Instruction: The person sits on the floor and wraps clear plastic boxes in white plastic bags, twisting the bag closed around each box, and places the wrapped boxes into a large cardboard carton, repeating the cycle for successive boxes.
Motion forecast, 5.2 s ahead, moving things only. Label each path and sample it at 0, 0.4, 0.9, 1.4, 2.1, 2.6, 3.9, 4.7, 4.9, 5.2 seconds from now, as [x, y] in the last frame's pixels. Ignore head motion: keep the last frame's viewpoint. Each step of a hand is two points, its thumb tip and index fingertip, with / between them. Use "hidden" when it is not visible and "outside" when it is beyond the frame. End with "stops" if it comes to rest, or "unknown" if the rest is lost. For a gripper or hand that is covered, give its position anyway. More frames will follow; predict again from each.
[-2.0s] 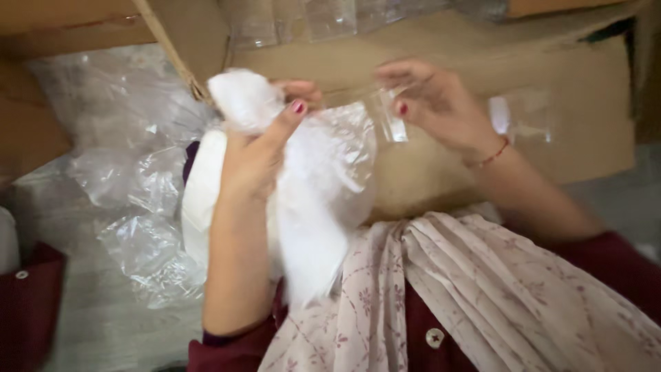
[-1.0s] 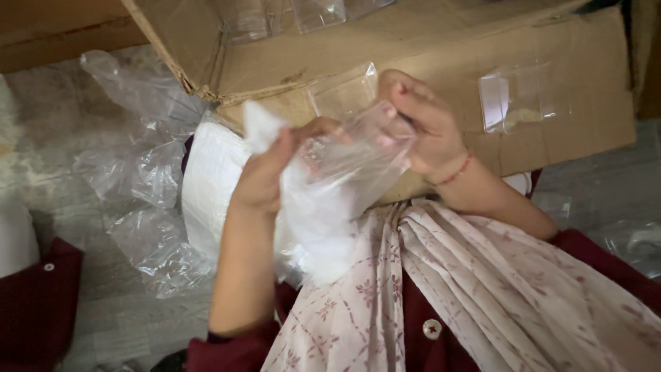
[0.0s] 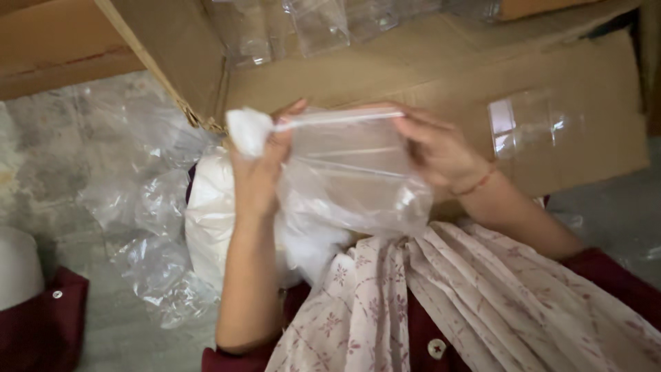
bunch of white plastic bags: [289, 202] [214, 225] [186, 240] [146, 268] [327, 188] [331, 189] [333, 204] [176, 234] [80, 247] [50, 236]
clear plastic box: [351, 170] [262, 208] [150, 122] stops
clear plastic box: hidden hidden hidden [292, 15] [356, 98] [356, 98] [372, 133] [247, 220] [119, 162] [135, 159]
clear plastic box: hidden hidden hidden hidden [392, 27] [392, 27] [392, 27] [392, 27] [390, 29] [406, 86]
thin translucent plastic bag: [353, 176] [254, 200] [145, 118] stops
thin translucent plastic bag: hidden hidden hidden hidden [374, 131] [362, 142] [373, 150] [232, 207] [102, 160] [125, 153]
left hand: [289, 136]/[290, 111] [186, 182]/[187, 169] [163, 190]/[165, 173] [181, 264]/[151, 206] [332, 118]/[327, 85] [327, 130]/[316, 121] [321, 106]/[319, 90] [112, 196]/[128, 190] [20, 216]/[38, 211] [70, 113]/[52, 119]
right hand: [396, 117]/[360, 112] [308, 138]/[284, 125] unknown

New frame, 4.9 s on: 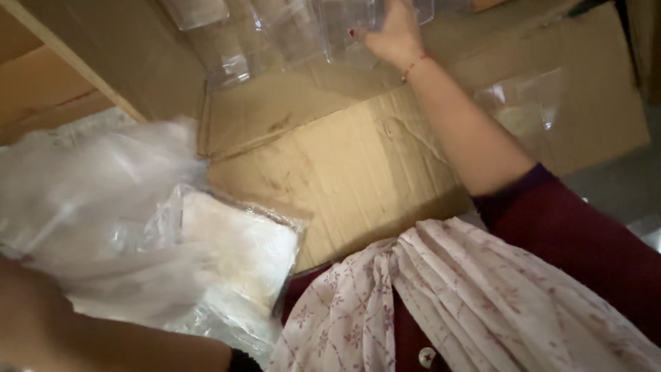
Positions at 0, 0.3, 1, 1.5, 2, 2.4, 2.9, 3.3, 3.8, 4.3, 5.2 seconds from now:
bunch of white plastic bags: [93, 274] [67, 265] [338, 225] [333, 208] [332, 207] [314, 223] [340, 237] [326, 202] [94, 324] [167, 272] [336, 203]
clear plastic box: [119, 191] [135, 185] [132, 201] [132, 201] [132, 201] [132, 201] [132, 201] [132, 201] hidden hidden hidden
clear plastic box: [351, 33] [372, 89] [372, 130] [372, 130] [372, 130] [372, 130] [422, 195] [324, 291] [129, 251] [132, 186] [132, 186]
clear plastic box: hidden hidden hidden hidden hidden hidden hidden hidden [275, 10] outside [354, 132]
thin translucent plastic bag: [103, 191] [125, 180] [104, 196] [104, 196] [104, 196] [104, 196] [104, 196] [104, 196] hidden hidden hidden
thin translucent plastic bag: hidden hidden [371, 163] [363, 155] [368, 156] [389, 182] [415, 192] [326, 279] [117, 252] [116, 184] [116, 184]
left hand: [35, 253]/[52, 246] [68, 151]/[54, 158] [332, 138]/[331, 110] [324, 145]/[308, 127] [322, 128]/[325, 120] [313, 159]/[305, 147] [347, 177]/[349, 165] [336, 143]/[339, 140] [34, 268]/[35, 251] [144, 222]/[129, 210] [333, 144]/[336, 117]
right hand: [355, 24]/outside [398, 72]/[396, 59] [396, 122]/[399, 106] [400, 119]/[401, 109] [413, 114]/[403, 118] [434, 119]/[445, 114] [463, 149]/[446, 113] [367, 242]/[340, 212] [289, 45]/outside [292, 4]/outside [383, 135]/[381, 105]

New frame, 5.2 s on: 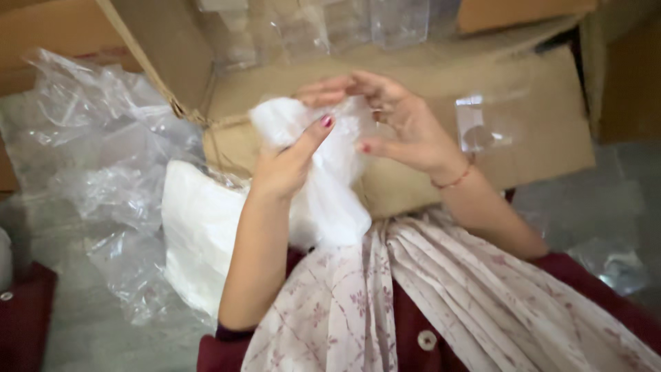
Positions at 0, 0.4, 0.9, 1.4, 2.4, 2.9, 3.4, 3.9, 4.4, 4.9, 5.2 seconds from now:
bunch of white plastic bags: [322, 176] [330, 180] [328, 183] [314, 169] [305, 202] [190, 231] [162, 224] [177, 231] [251, 186] [332, 182] [328, 181]
clear plastic box: [346, 122] [347, 112] [347, 112] [353, 117] [371, 212] [267, 206] [115, 195] [115, 202] stops
clear plastic box: hidden hidden hidden hidden hidden hidden [240, 5] [268, 29] [364, 110] [364, 103] [364, 103]
thin translucent plastic bag: hidden [374, 144] [363, 153] [353, 129] [369, 212] [253, 197] [115, 196] [113, 202] stops
wrapped pack of white bags: [205, 236] [205, 236] [205, 236] [205, 236] [205, 236] [201, 229] [197, 223] [185, 240] stops
left hand: [327, 123]/[333, 101] [344, 128]/[326, 93] [324, 124]/[331, 128] [308, 101]/[302, 96] [316, 155]/[318, 159] [142, 200]/[148, 190] [168, 178]/[154, 168] [197, 183]/[177, 164] [266, 149]/[263, 122] [350, 134]/[343, 101] [339, 122]/[322, 107]
right hand: [370, 128]/[371, 104] [395, 116]/[400, 106] [403, 115]/[399, 128] [388, 89]/[398, 88] [389, 166]/[369, 167] [328, 73]/[324, 66] [244, 15]/outside [274, 10]/[286, 5] [382, 110]/[380, 74] [404, 118]/[405, 112] [402, 114]/[396, 123]

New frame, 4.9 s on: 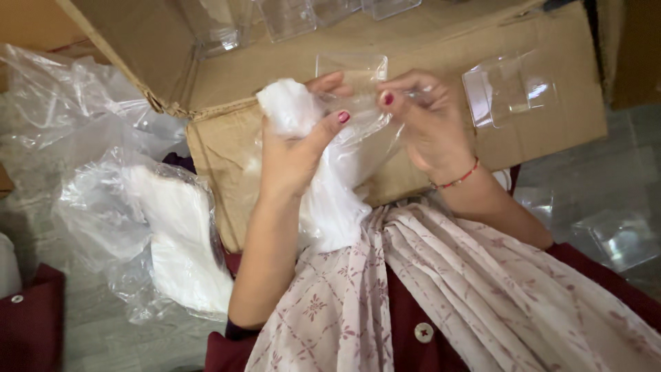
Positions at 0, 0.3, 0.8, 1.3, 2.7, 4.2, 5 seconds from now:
bunch of white plastic bags: [322, 170] [319, 170] [285, 185] [313, 186] [76, 235] [317, 180] [312, 183]
clear plastic box: [351, 83] [351, 83] [351, 83] [372, 150] [91, 160] [87, 155] [87, 155]
clear plastic box: hidden hidden hidden hidden [295, 21] [270, 51] [328, 128]
thin translucent plastic bag: [367, 134] [360, 128] [359, 145] [372, 154] [89, 168] [98, 150] [98, 150]
left hand: [337, 119]/[328, 83] [325, 106]/[307, 91] [291, 137]/[286, 122] [317, 130]/[318, 113] [78, 183]/[59, 172] [328, 162]/[352, 149] [295, 144]/[317, 110]
right hand: [394, 97]/[395, 91] [392, 94]/[387, 103] [432, 109]/[432, 109] [420, 117]/[409, 105] [290, 44]/[283, 27] [217, 27]/outside [352, 109]/[348, 117]

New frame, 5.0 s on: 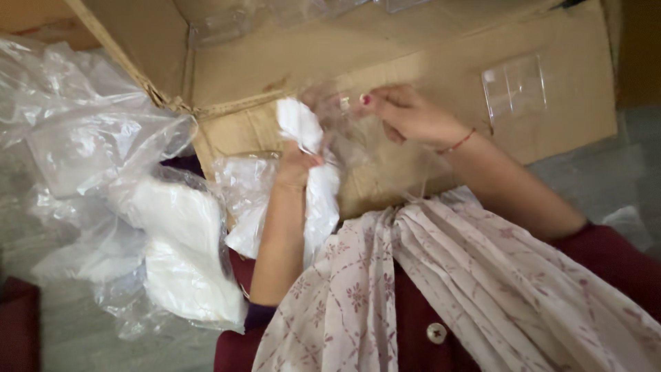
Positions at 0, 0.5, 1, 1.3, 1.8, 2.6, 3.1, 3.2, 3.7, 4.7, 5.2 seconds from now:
bunch of white plastic bags: [318, 181] [310, 180] [314, 182] [319, 181] [318, 183] [309, 175] [316, 172] [321, 175] [307, 152] [312, 190] outside
clear plastic box: [336, 124] [308, 122] [329, 133] [343, 134] [346, 133] [394, 80] [394, 80] [394, 80] [394, 80] [331, 237] [61, 236]
clear plastic lid: hidden [402, 85] [388, 94] [356, 112] [357, 117] hidden hidden hidden hidden hidden hidden
thin translucent plastic bag: hidden hidden hidden hidden hidden [341, 123] [363, 135] [362, 139] [378, 152] [320, 218] [56, 241]
left hand: [302, 141]/[322, 104] [261, 146]/[313, 91] [312, 145]/[326, 132] [325, 144]/[330, 148] [334, 146]/[322, 120] [296, 100]/[302, 68] [314, 114]/[301, 102] [312, 111]/[312, 109] [320, 92]/[305, 79] [317, 130]/[322, 131] outside
right hand: [368, 105]/[360, 113] [384, 112]/[389, 65] [402, 82]/[361, 40] [367, 123]/[337, 71] [354, 137]/[337, 63] [366, 98]/[376, 88] [406, 96]/[400, 103] [422, 104]/[405, 123] [423, 79]/[437, 81] [341, 166]/[321, 178] unknown

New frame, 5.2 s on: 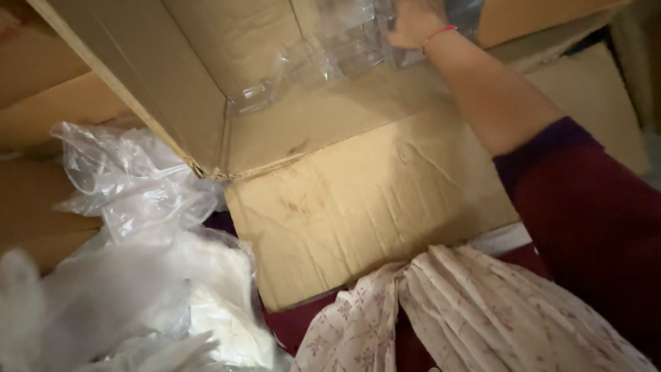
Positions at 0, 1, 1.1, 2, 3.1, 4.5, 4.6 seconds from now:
bunch of white plastic bags: [62, 320] [267, 271] [284, 250] [347, 249] [348, 258] [292, 235] [300, 242]
clear plastic box: [399, 53] [379, 70] [377, 78] [372, 134] [366, 197] [391, 159] [400, 159]
left hand: [52, 302]/[43, 294] [224, 223]/[205, 194] [250, 184]/[241, 160] [351, 186]/[335, 154] [347, 223]/[353, 192] [259, 175]/[243, 153] [272, 176]/[265, 150]

